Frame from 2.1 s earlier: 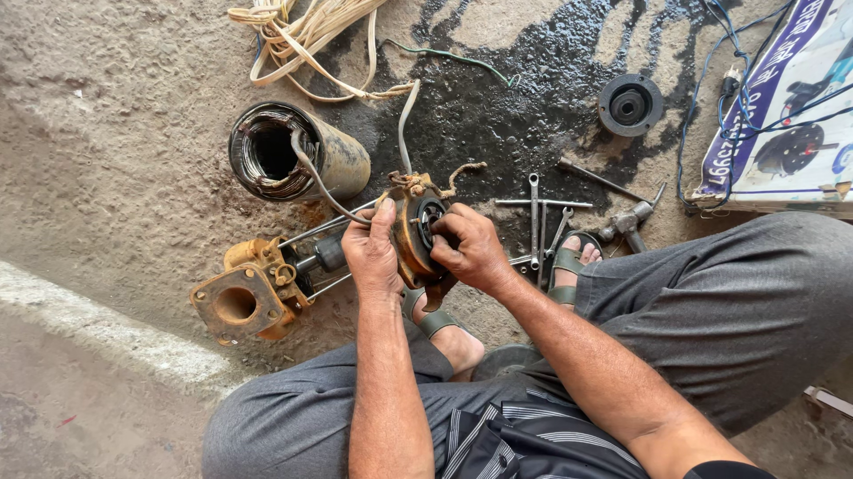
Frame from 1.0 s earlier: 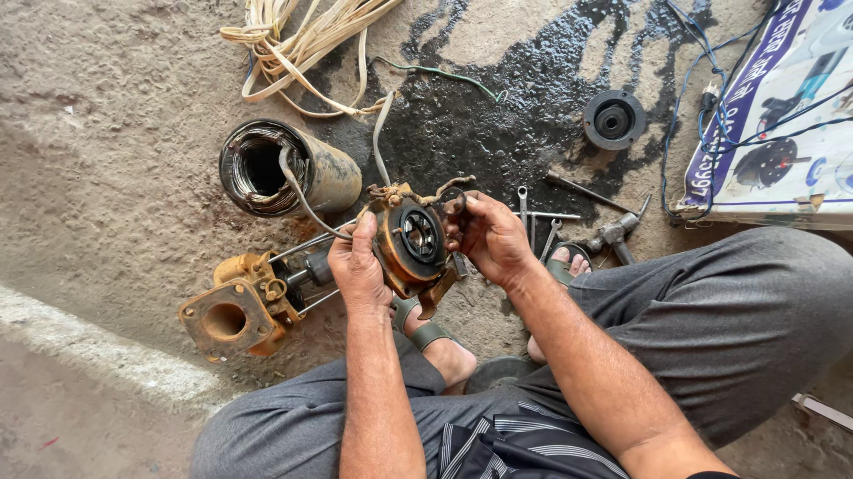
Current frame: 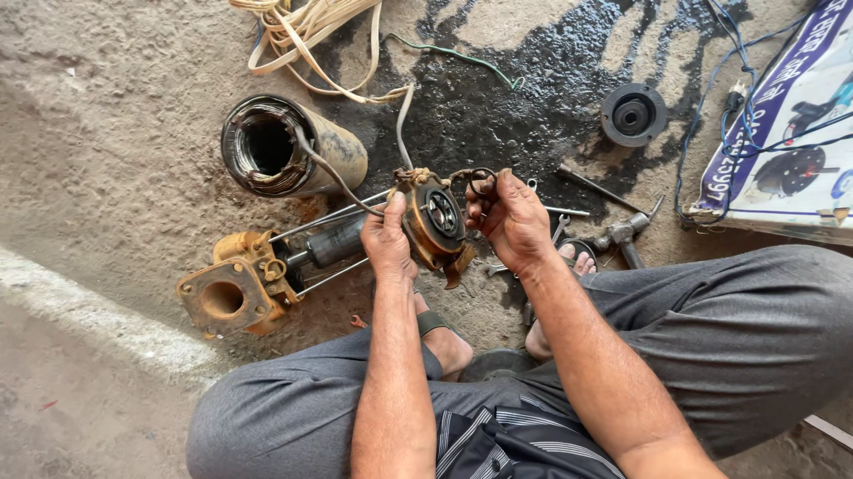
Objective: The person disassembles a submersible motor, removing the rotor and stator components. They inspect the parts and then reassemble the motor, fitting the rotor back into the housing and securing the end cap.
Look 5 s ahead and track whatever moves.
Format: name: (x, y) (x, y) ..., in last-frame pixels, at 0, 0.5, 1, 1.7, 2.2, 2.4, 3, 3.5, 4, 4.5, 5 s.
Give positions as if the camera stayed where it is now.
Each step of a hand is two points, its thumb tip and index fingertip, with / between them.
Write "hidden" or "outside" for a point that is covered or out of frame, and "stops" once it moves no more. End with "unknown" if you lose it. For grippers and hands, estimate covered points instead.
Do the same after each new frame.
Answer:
rusty orange motor end cap: (435, 221) (435, 217) (436, 216) (435, 218) (427, 214) (433, 215) (438, 217) (435, 221) (442, 199) (443, 163) (437, 156)
small dark ring washer: (484, 182) (494, 178) (487, 176) (446, 206) (439, 205) (504, 168) (459, 193) (512, 156) (492, 174) (490, 175) (482, 183)
left hand: (396, 198)/(400, 203) (400, 196)/(402, 200) (398, 196)/(402, 200) (396, 197)/(401, 201) (384, 198)/(396, 196) (386, 198)/(400, 196) (397, 195)/(404, 199) (402, 195)/(405, 198) (444, 182)/(425, 177) (489, 214)/(446, 179) (430, 207)/(428, 187)
right hand: (509, 173)/(487, 186) (520, 167)/(498, 187) (499, 173)/(490, 181) (456, 203)/(448, 219) (458, 203)/(447, 222) (512, 162)/(499, 171) (470, 182)/(458, 193) (510, 153)/(503, 159) (489, 161)/(486, 168) (492, 160)/(488, 166) (486, 163)/(479, 175)

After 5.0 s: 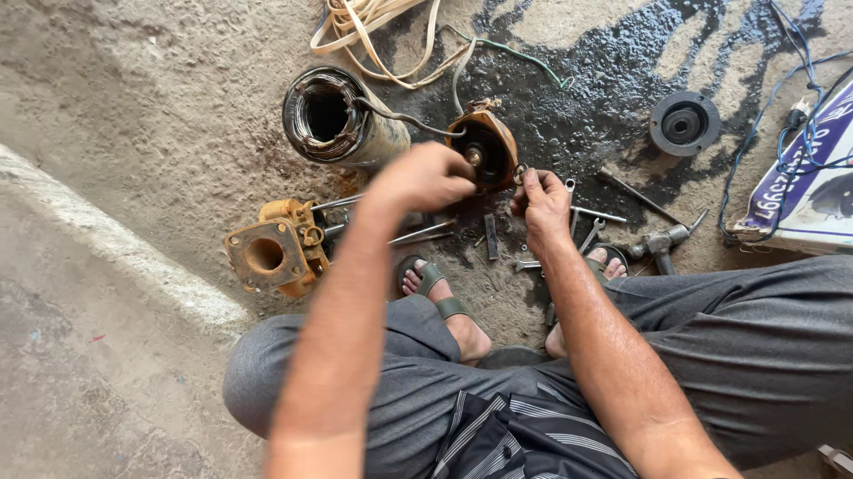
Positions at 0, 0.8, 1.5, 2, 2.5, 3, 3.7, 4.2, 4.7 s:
rusty orange motor end cap: (482, 149) (482, 149) (482, 149) (482, 149) (482, 149) (475, 146) (455, 145) stops
left hand: (468, 190)/(468, 172) (289, 219)/(257, 217) (263, 231)/(253, 240) (270, 221)/(259, 233) stops
right hand: (527, 154)/(519, 166) (518, 165)/(512, 175) (526, 159)/(521, 167) (537, 179)/(543, 185) (512, 180)/(522, 176) (503, 160)/(525, 133) (471, 177)/(483, 168) (475, 176)/(487, 168) (483, 173)/(495, 166)

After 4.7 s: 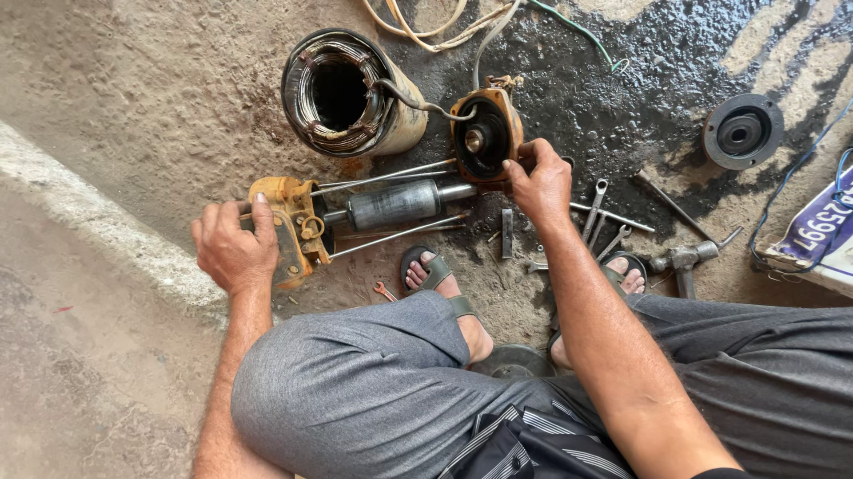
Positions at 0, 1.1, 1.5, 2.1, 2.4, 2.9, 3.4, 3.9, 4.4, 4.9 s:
right hand: (507, 162)/(521, 155) (513, 169)/(540, 138) (493, 144)/(500, 134) outside outside (645, 470)/(631, 449) (787, 230)/(840, 157) (743, 132)/outside (781, 121)/(750, 139) (803, 104)/(824, 69)

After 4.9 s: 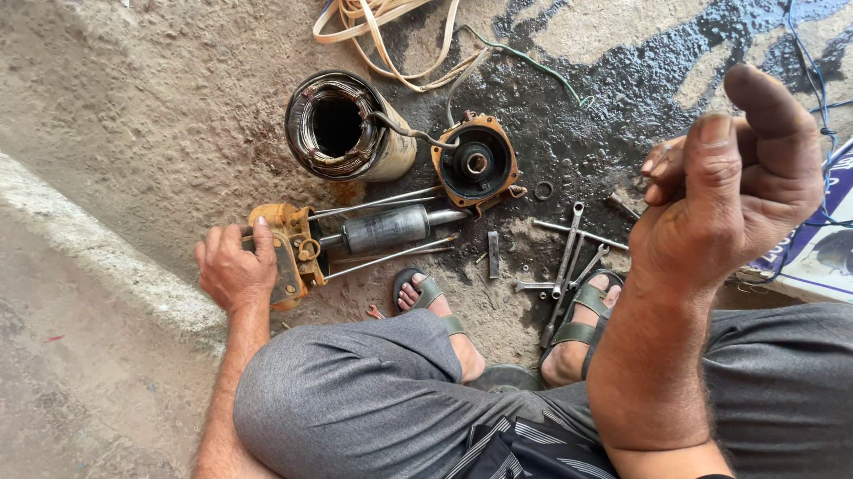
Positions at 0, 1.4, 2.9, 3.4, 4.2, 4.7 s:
right hand: (719, 122)/(733, 95) (406, 287)/(375, 234) (417, 282)/(407, 232) (367, 258)/(370, 186) (359, 311)/(374, 307) (359, 296)/(383, 296)

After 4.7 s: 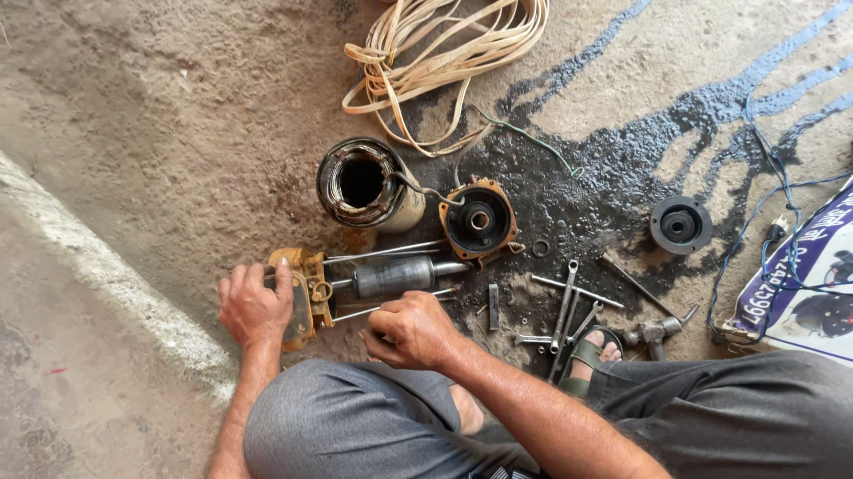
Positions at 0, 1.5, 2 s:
right hand: (367, 336)/(390, 337) (386, 314)/(388, 265) (416, 323)/(426, 295)

